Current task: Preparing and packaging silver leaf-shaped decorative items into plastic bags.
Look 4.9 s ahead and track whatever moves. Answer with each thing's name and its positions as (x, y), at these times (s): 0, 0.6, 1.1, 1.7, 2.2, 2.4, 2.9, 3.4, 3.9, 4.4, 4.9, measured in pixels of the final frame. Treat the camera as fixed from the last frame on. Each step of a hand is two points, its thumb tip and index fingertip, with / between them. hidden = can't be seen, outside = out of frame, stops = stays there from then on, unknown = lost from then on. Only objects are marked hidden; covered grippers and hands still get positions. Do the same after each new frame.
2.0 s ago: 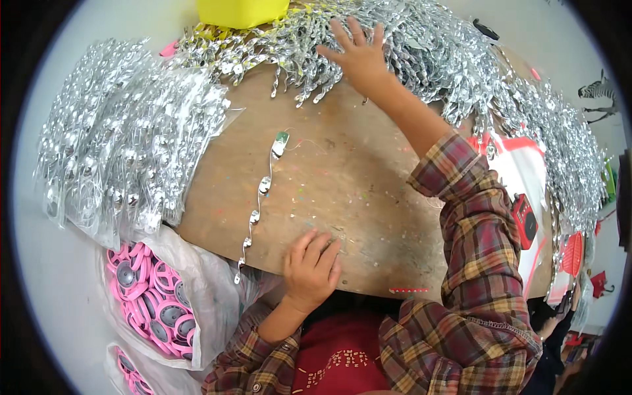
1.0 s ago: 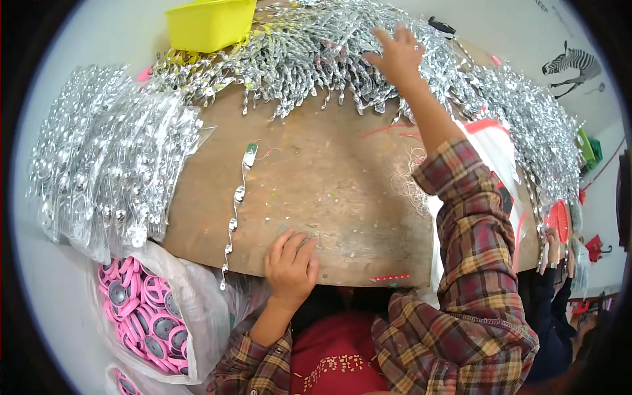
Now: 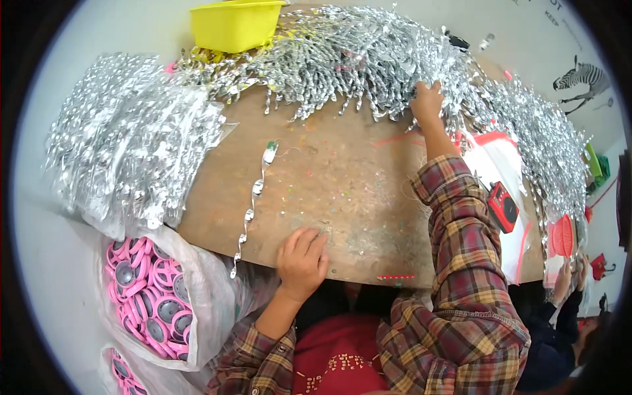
bunch of twisted silver strips: (427, 74) (418, 133) (386, 186) (384, 179) (358, 180) stops
twisted silver strip: hidden hidden hidden (356, 217) (343, 233) (345, 235) (365, 234) stops
left hand: (322, 249)/(325, 237) (321, 243)/(322, 230) (381, 195)/(362, 170) (334, 198)/(330, 174) (322, 202)/(325, 183) (328, 205)/(330, 185) (362, 251)/(367, 231) (366, 255)/(369, 235) (365, 256)/(363, 237) (359, 247)/(359, 231) (376, 242)/(382, 226)
right hand: (418, 99)/(421, 84) (406, 193)/(408, 177) (388, 266)/(397, 235) (390, 212)/(403, 184) (396, 218)/(399, 199) (443, 215)/(446, 201) (432, 201)/(428, 195) (436, 175)/(433, 167) (439, 175)/(431, 175) (432, 163)/(429, 163) (429, 172)/(426, 170)

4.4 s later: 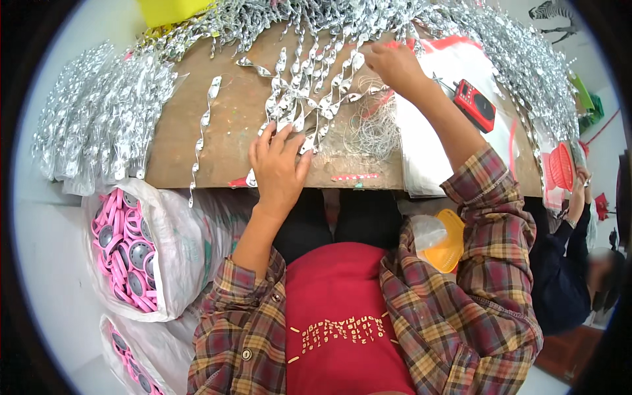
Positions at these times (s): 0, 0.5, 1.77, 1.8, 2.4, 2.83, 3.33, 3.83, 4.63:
twisted silver strip: (271, 111) (271, 111) (271, 111) (271, 111) (271, 111) (271, 111) (244, 125) (203, 109) (216, 142)
left hand: (307, 154)/(302, 137) (325, 147)/(327, 128) (333, 240)/(338, 225) (332, 244)/(336, 233) (313, 222)/(319, 217) (312, 223)/(318, 217) (248, 132)/(241, 119) (207, 123)/(207, 110) (244, 157)/(246, 151)
right hand: (375, 62)/(372, 63) (377, 76)/(374, 75) (399, 79)/(402, 71) (395, 81)/(398, 71) (394, 52)/(394, 52) (367, 78)/(361, 78) (371, 132)/(364, 127) (336, 180)/(328, 174) (318, 89)/(313, 79)

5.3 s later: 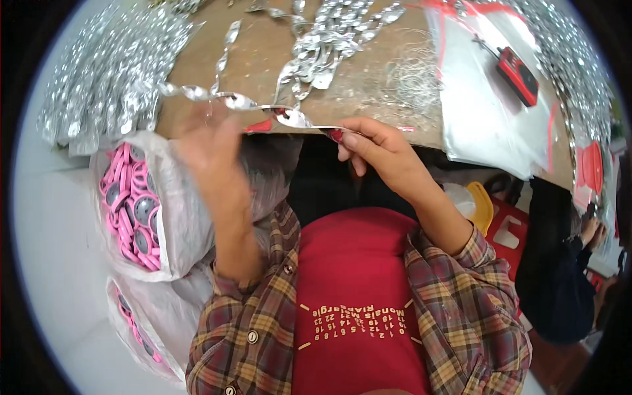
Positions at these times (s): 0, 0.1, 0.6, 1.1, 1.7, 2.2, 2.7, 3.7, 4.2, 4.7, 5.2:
twisted silver strip: (254, 107) (260, 138) (341, 144) (349, 144) (360, 141) (329, 133) (344, 133) (348, 136) (353, 129) (350, 132) (350, 133)
short silver string: hidden hidden hidden hidden (390, 135) (379, 128) (364, 143) (383, 140) (380, 134) stops
left hand: (234, 122)/(213, 107) (224, 146)/(175, 124) (343, 166)/(347, 148) (352, 161)/(352, 141) (360, 161)/(363, 141) (331, 155)/(331, 138) (356, 153)/(353, 141) (350, 158)/(352, 132) (343, 150)/(353, 124) stops
right hand: (349, 140)/(332, 132) (355, 151)/(340, 143) (416, 115)/(417, 108) (411, 116)/(413, 115) (404, 140)/(402, 136) (407, 124)/(403, 114) (377, 142)/(378, 136) (389, 145)/(389, 141) (390, 136)/(391, 134) (390, 137)/(392, 136) (387, 141)/(389, 141)

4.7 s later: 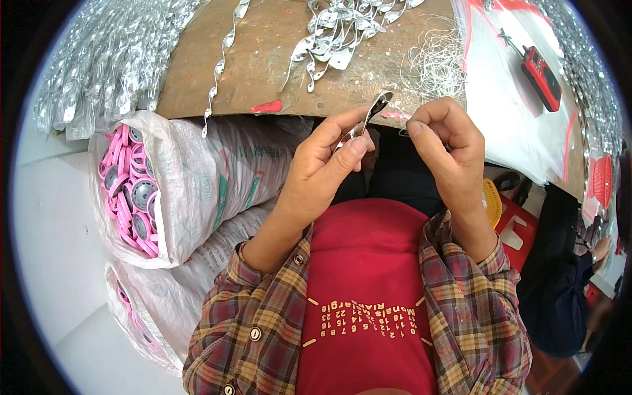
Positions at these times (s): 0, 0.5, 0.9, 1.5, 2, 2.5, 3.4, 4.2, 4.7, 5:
twisted silver strip: (367, 118) (368, 119) (366, 118) (380, 132) (382, 142) (361, 150) (332, 161) hidden hidden hidden
short silver string: (403, 126) (400, 123) (397, 119) (399, 124) (399, 131) (405, 122) (387, 138) (383, 152) (385, 141) (379, 139)
left hand: (362, 142)/(368, 110) (364, 143)/(368, 110) (357, 143)/(365, 113) (372, 154)/(379, 120) (378, 135)/(387, 123) (398, 127)/(399, 115) (347, 166)/(362, 136) (374, 165)/(381, 154) (372, 151)/(372, 149) (371, 147)/(373, 146)
right hand: (413, 127)/(416, 127) (411, 132)/(413, 132) (409, 130)/(411, 131) (409, 124)/(410, 124) (405, 138)/(402, 130) (401, 129)/(393, 125) (431, 115)/(424, 118) (397, 140)/(391, 142) (408, 140)/(402, 126) (392, 147)/(389, 138)

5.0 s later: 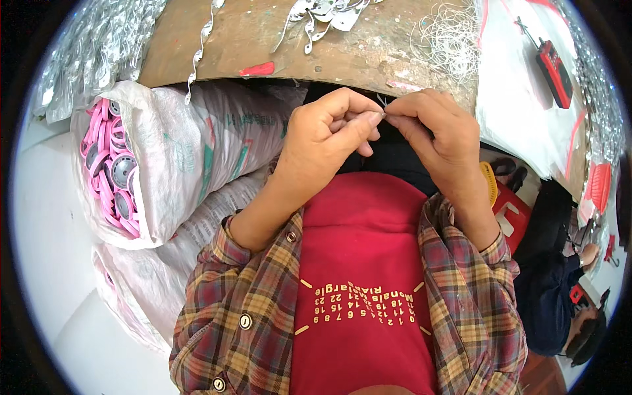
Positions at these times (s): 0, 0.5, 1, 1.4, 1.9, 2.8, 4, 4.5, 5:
twisted silver strip: hidden hidden hidden hidden hidden hidden (287, 85) outside outside
short silver string: (383, 109) (381, 107) (383, 108) (377, 115) (382, 123) (392, 116) hidden hidden hidden
left hand: (375, 118)/(376, 116) (372, 116)/(378, 110) (372, 114)/(377, 109) (371, 123)/(371, 119) (370, 115)/(381, 119) (374, 123)/(377, 117) (333, 96)/(338, 84) outside (258, 26)/(257, 7)
right hand: (398, 119)/(395, 109) (396, 112)/(393, 105) (397, 117)/(391, 107) (393, 114)/(394, 106) (400, 119)/(397, 114) (408, 120)/(413, 116) (501, 61)/(497, 52) (436, 43)/(433, 33) outside

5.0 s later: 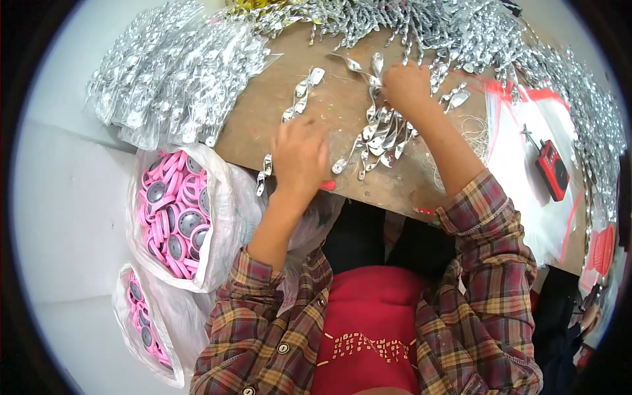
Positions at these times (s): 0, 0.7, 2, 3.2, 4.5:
twisted silver strip: (373, 81) (407, 132) (409, 205) (410, 214) (408, 218)
short silver string: hidden hidden (423, 217) (421, 223) (437, 228)
left hand: (325, 144)/(327, 127) (321, 135)/(329, 120) (416, 224)/(416, 221) (415, 228)/(414, 223) (406, 234)/(416, 226)
right hand: (388, 88)/(392, 84) (416, 114)/(410, 106) (435, 220)/(436, 218) (429, 224)/(430, 218) (441, 237)/(446, 236)

